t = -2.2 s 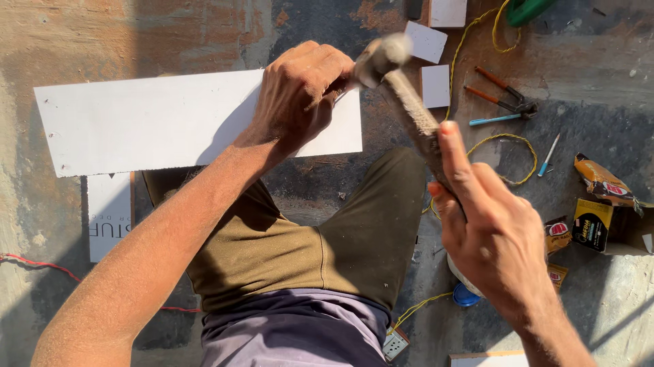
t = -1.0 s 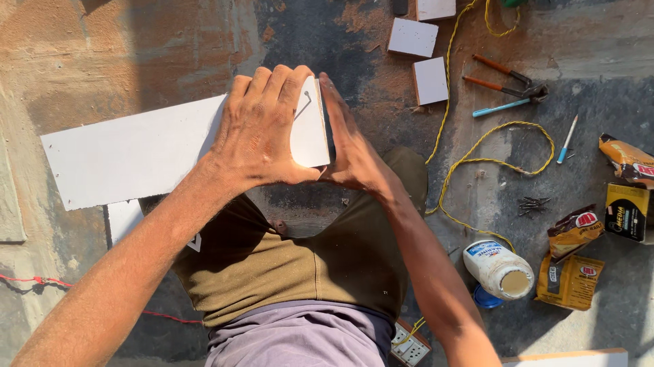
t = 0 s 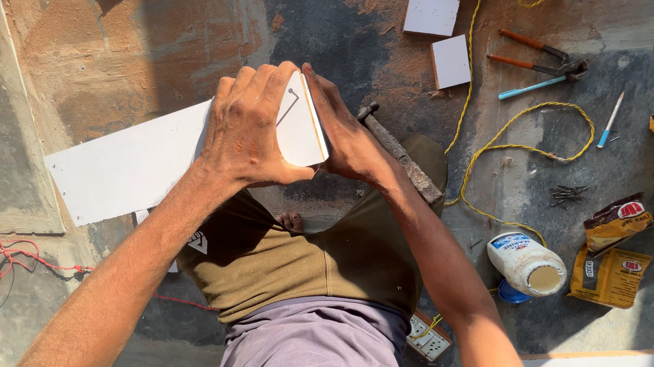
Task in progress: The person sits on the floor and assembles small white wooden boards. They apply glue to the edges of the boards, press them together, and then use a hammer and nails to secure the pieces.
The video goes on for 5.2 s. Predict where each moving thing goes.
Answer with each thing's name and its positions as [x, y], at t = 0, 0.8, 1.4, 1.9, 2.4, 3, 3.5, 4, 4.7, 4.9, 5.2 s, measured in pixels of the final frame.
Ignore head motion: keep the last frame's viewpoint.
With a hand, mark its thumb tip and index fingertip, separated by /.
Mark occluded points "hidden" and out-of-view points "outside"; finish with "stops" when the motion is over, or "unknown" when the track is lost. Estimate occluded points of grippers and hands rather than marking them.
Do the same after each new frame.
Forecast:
ball-peen hammer: [399, 153] [399, 153] [399, 153] [399, 153] [399, 153] [384, 135] [438, 98] [357, 111] [593, 231] [370, 110] [345, 114]
L-shaped white board assembly: [184, 153] [181, 153] [170, 150] [169, 150] [170, 154] [157, 153] [149, 155] [155, 153] [158, 156] [159, 160] [151, 154]
left hand: [307, 165]/[295, 70] [308, 170]/[294, 73] [308, 169]/[290, 71] [309, 168]/[290, 70] [312, 167]/[289, 67] [304, 168]/[281, 68] [307, 171]/[278, 64] [309, 168]/[283, 66] [306, 171]/[278, 75] [307, 172]/[277, 78] [307, 172]/[275, 73]
right hand: [310, 145]/[312, 68] [298, 179]/[306, 81] [301, 167]/[301, 93] [316, 162]/[309, 106] [316, 161]/[310, 106] [376, 155]/[386, 119] [413, 182]/[441, 126] [407, 209]/[399, 152] [401, 253]/[472, 232] [404, 206]/[404, 150] [398, 216]/[390, 159]

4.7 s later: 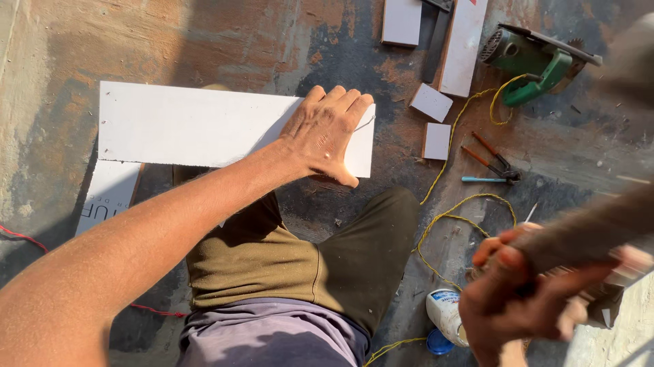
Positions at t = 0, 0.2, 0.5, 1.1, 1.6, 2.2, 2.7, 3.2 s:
ball-peen hammer: [588, 224] [436, 145] [415, 143] [493, 145] [595, 184] [414, 139] [460, 140] [556, 194]
right hand: [480, 223]/[550, 197] [451, 212]/[474, 168] [443, 220]/[459, 173] [478, 223]/[526, 192] [487, 222]/[554, 203] [433, 224]/[451, 187] [445, 218]/[474, 184] [464, 230]/[525, 224]

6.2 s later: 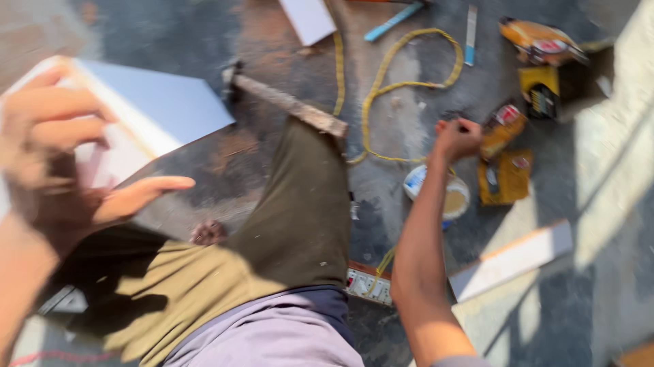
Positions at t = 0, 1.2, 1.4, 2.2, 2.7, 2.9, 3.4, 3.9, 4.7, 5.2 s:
ball-peen hammer: [281, 99] [248, 107] [247, 121] [144, 170] [175, 165] [155, 162] [262, 193] [214, 203] [215, 183] [149, 184]
L-shaped white board assembly: [97, 127] outside outside outside outside outside outside outside outside outside
small steel nail: hidden [97, 109] [105, 93] [148, 84] [125, 92] [112, 100] [110, 122] stops
left hand: [176, 170]/[85, 114] [89, 109]/[82, 101] [95, 97]/[99, 96] [141, 96]/[140, 84] [105, 98]/[115, 99] [107, 99]/[110, 109] [104, 179]/[131, 121] [111, 176]/[129, 117] outside outside/[36, 96]
right hand: [456, 120]/[459, 116] [263, 130]/[284, 124] [275, 177]/[285, 149] [213, 230]/[251, 204] [211, 256]/[257, 224] [229, 221]/[264, 206] [291, 226]/[307, 229] [241, 216]/[244, 225] [259, 233]/[277, 226] [205, 263]/[241, 235]

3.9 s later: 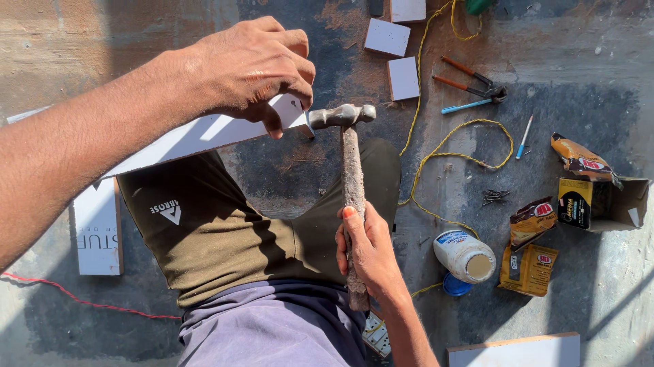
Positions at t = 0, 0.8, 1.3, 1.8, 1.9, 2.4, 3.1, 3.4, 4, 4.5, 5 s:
ball-peen hammer: [353, 183] [384, 161] [365, 141] [504, 225] [455, 351] [317, 160] [464, 275] [410, 167] [323, 150] [369, 132] [361, 167]
L-shaped white board assembly: [174, 141] [144, 119] [146, 114] [149, 118] [149, 116] [154, 114] [156, 114] [151, 111] [147, 112] [158, 115] [143, 132]
left hand: [271, 143]/[302, 106] [244, 21]/outside [251, 39]/[246, 74] [253, 44]/[247, 78] [252, 47]/[247, 80] [256, 44]/[250, 80] [257, 41]/[251, 74] [255, 35]/[250, 71] [255, 40]/[252, 72] [259, 41]/[253, 70] [305, 116]/[276, 56]
right hand: [348, 207]/[340, 219] [375, 220]/[385, 221] [349, 220]/[377, 210] [370, 257]/[390, 240] [370, 280]/[388, 265] [328, 209]/[344, 205] [353, 245]/[371, 237] [344, 221]/[372, 213] [320, 195]/[347, 190] [346, 188]/[367, 188] [344, 171]/[356, 160]

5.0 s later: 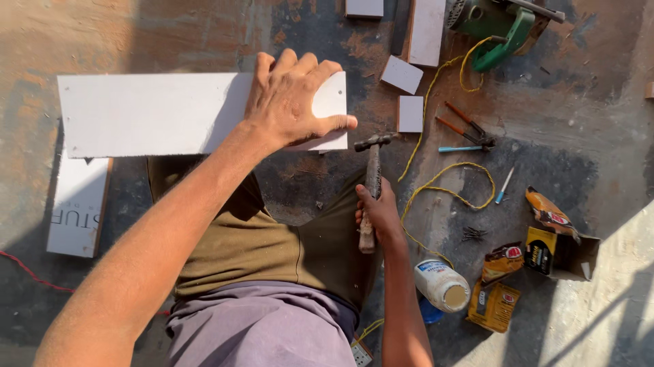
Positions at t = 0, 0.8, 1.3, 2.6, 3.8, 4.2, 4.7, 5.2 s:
ball-peen hammer: [372, 183] [341, 193] stops
L-shaped white board assembly: [204, 113] [237, 105] [228, 127] [283, 128] [317, 115] [286, 99] [283, 129] [312, 127]
left hand: [356, 125]/[336, 72] [329, 56]/[313, 75] [294, 110]/[265, 99] [253, 151]/[259, 112] [361, 39]/[351, 50] [370, 84]/[355, 63] [344, 85]/[339, 86] [312, 97]/[311, 105]
right hand: [357, 184]/[367, 176] [351, 137]/[343, 77] [366, 176]/[362, 162] [307, 131]/[312, 133] [396, 139]/[400, 132] [377, 106]/[382, 75] [320, 128]/[361, 83] [367, 104]/[364, 92]

